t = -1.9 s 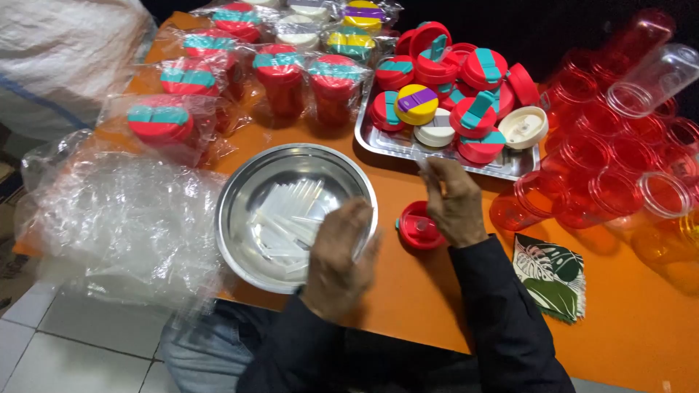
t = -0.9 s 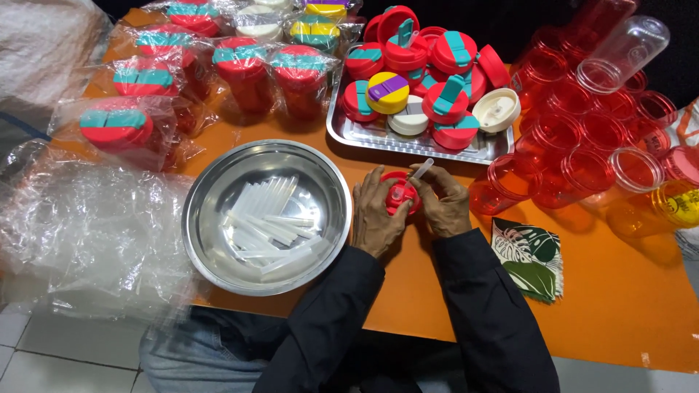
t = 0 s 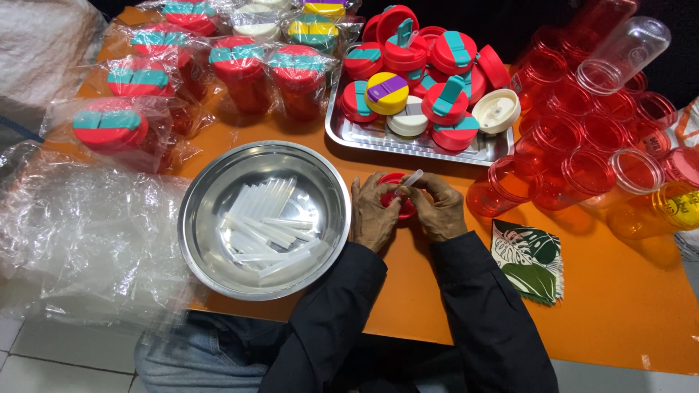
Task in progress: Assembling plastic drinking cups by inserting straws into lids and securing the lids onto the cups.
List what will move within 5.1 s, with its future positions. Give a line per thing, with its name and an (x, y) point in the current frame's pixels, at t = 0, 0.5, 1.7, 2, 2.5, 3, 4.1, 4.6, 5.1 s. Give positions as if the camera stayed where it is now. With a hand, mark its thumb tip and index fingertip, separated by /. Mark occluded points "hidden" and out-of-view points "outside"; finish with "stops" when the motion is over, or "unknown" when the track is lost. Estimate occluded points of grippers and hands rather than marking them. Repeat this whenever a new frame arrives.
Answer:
left hand: (400, 199)/(400, 189) (400, 200)/(403, 192) (400, 197)/(401, 193) (400, 199)/(401, 195) (399, 199)/(402, 195) (403, 198)/(407, 197) (398, 197)/(402, 190) (404, 197)/(403, 188) (421, 227)/(386, 177)
right hand: (400, 185)/(402, 178) (397, 186)/(401, 179) (397, 187)/(400, 163) (397, 188)/(396, 179) (399, 189)/(399, 183) (398, 188)/(400, 185) (396, 189)/(404, 185) (396, 193)/(403, 178) (436, 178)/(422, 172)

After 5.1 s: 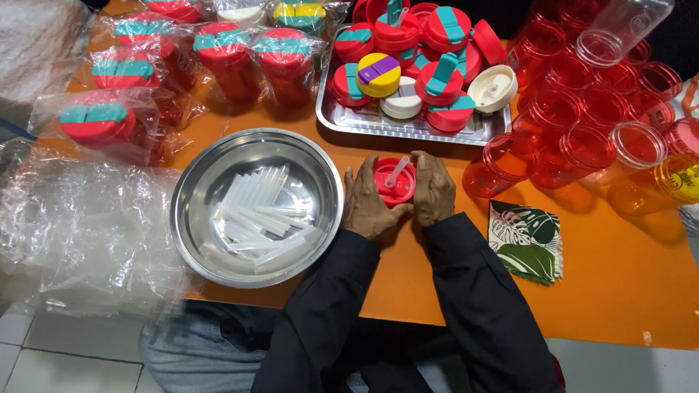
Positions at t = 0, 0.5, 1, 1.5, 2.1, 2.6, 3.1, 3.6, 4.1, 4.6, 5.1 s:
red lid with teal flap: (394, 181) (398, 198) (405, 215) (380, 236) (368, 253) (371, 253) (374, 257) (372, 252) (370, 256) (376, 255) (374, 250)
translucent plastic straw: (398, 171) (414, 178) (419, 188) (394, 198) (380, 230) (395, 221) (403, 216) (387, 229) (375, 242) (405, 238) (408, 229)
green leaf-print cloth: (525, 241) (525, 241) (521, 235) (462, 258) (403, 190) (476, 178) (376, 227) (404, 196) (395, 211) (423, 225) (405, 245)
left hand: (413, 209)/(377, 160) (420, 223)/(385, 173) (419, 233)/(382, 183) (346, 227)/(373, 211) (357, 250)/(360, 229) (363, 250)/(366, 233) (358, 247)/(371, 228) (376, 258)/(360, 228) (333, 238)/(370, 233) (340, 237)/(373, 225) (368, 249)/(366, 222)
right hand: (426, 158)/(413, 153) (425, 177)/(409, 184) (484, 251)/(528, 223) (484, 258)/(483, 256) (421, 230)/(396, 213) (479, 207)/(487, 193) (406, 247)/(392, 230) (431, 214)/(419, 201) (423, 239)/(421, 254) (436, 229)/(434, 206) (413, 241)/(403, 235)

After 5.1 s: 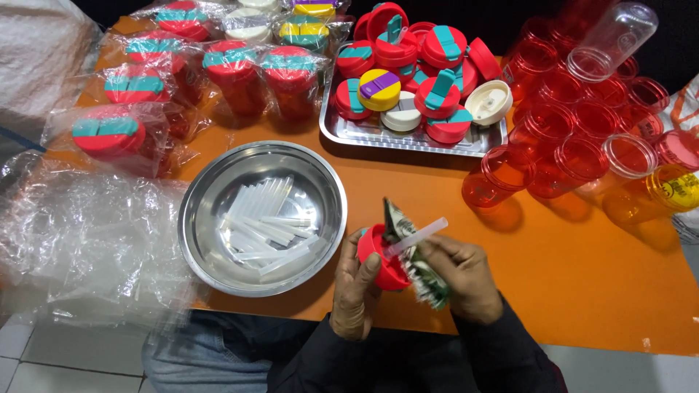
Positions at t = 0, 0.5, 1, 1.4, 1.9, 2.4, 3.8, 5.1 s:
red lid with teal flap: (383, 258) (390, 258) (385, 262) (391, 271) (390, 282) (390, 265) (386, 273) (384, 258)
translucent plastic straw: (416, 237) (398, 243) (414, 217) (397, 251) (415, 227) (430, 225) (406, 242) (414, 212)
green leaf-print cloth: (413, 253) (413, 210) (386, 233) (416, 213) (390, 254) (406, 224) (414, 240) (380, 223)
left hand: (378, 257)/(374, 230) (395, 268)/(377, 236) (392, 267)/(372, 234) (352, 246)/(393, 248) (354, 241)/(409, 258) (421, 296)/(366, 237) (353, 238)/(404, 257) (393, 257)/(380, 237)
right hand: (421, 249)/(410, 243) (434, 230)/(427, 220) (419, 254)/(400, 241) (440, 227)/(431, 221) (421, 265)/(400, 253) (424, 256)/(413, 239) (434, 237)/(422, 241) (418, 249)/(398, 238)

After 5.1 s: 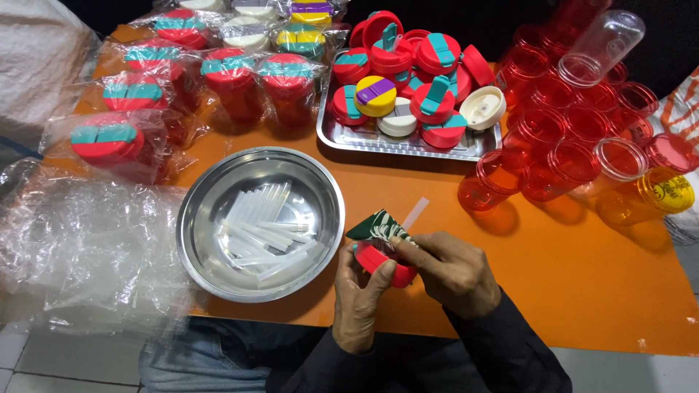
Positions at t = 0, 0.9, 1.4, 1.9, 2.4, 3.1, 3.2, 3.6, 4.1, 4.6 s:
red lid with teal flap: (383, 263) (376, 251) (378, 247) (339, 223) (367, 172) (406, 155) (409, 158) (406, 165) (402, 169) (402, 170)
translucent plastic straw: (412, 217) (403, 227) (409, 225) (384, 209) hidden hidden hidden hidden hidden hidden
green leaf-print cloth: (380, 229) (475, 240) (492, 235) stops
translucent red cup: (490, 181) (490, 181) (490, 181) (478, 178) (414, 182) hidden hidden hidden (403, 202) hidden
left hand: (392, 263)/(379, 243) (382, 258)/(360, 226) (388, 259)/(363, 228) (349, 235)/(319, 195) (400, 190)/(336, 143) (430, 171)/(388, 125) (432, 174)/(390, 128) (429, 181)/(388, 134) (422, 193)/(377, 143) (422, 196)/(382, 151)
right hand: (416, 254)/(397, 244) (501, 236)/(494, 248) (487, 214)/(531, 194) (457, 182)/(511, 147) (386, 199)/(423, 150) (388, 205)/(425, 162) (390, 206)/(426, 163) (397, 209)/(425, 165) (399, 213)/(408, 159) (452, 158)/(446, 144)

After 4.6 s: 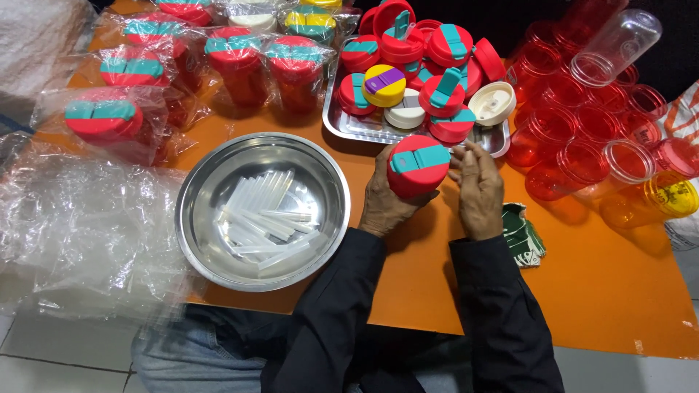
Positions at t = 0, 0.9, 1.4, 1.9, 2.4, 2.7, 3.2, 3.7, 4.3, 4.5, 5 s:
right hand: (471, 155)/(463, 140) (408, 193)/(392, 134) (384, 166)/(435, 162) (425, 196)/(396, 136) (390, 179)/(440, 155) (423, 203)/(395, 123) (401, 203)/(410, 109) (408, 210)/(408, 106) (406, 205)/(409, 111) (406, 205)/(412, 111) (413, 210)/(456, 133)

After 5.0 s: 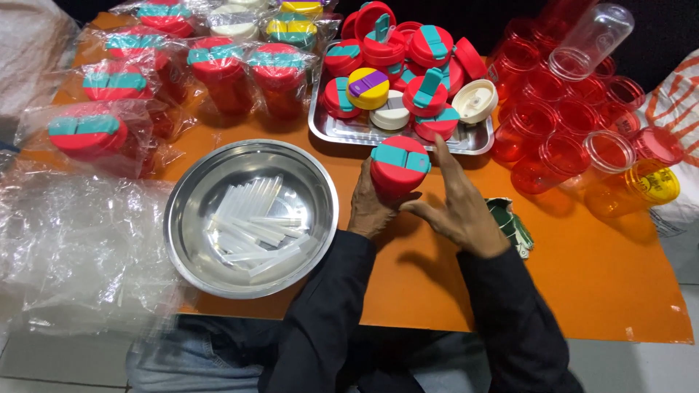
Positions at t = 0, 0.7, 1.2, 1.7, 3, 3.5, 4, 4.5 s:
red lid with teal flap: (400, 164) (419, 167) (447, 160) (456, 159) stops
translucent red cup: (400, 198) (415, 203) (431, 187) (436, 185) (430, 187) stops
clear plastic bag: hidden hidden hidden hidden hidden (78, 238) (102, 145) (228, 157)
left hand: (419, 198)/(380, 152) (406, 209)/(390, 156) (420, 209)/(413, 170) (419, 215)/(415, 182) (153, 276)/(70, 273) (108, 275)/(114, 260) (99, 264)/outside (188, 154)/(175, 148)
right hand: (397, 210)/(435, 132) (399, 210)/(446, 162) (410, 186)/(454, 154) (417, 195)/(461, 169) (155, 280)/(141, 230) (142, 252)/(116, 242) (177, 159)/(167, 138) (282, 183)/(277, 157)

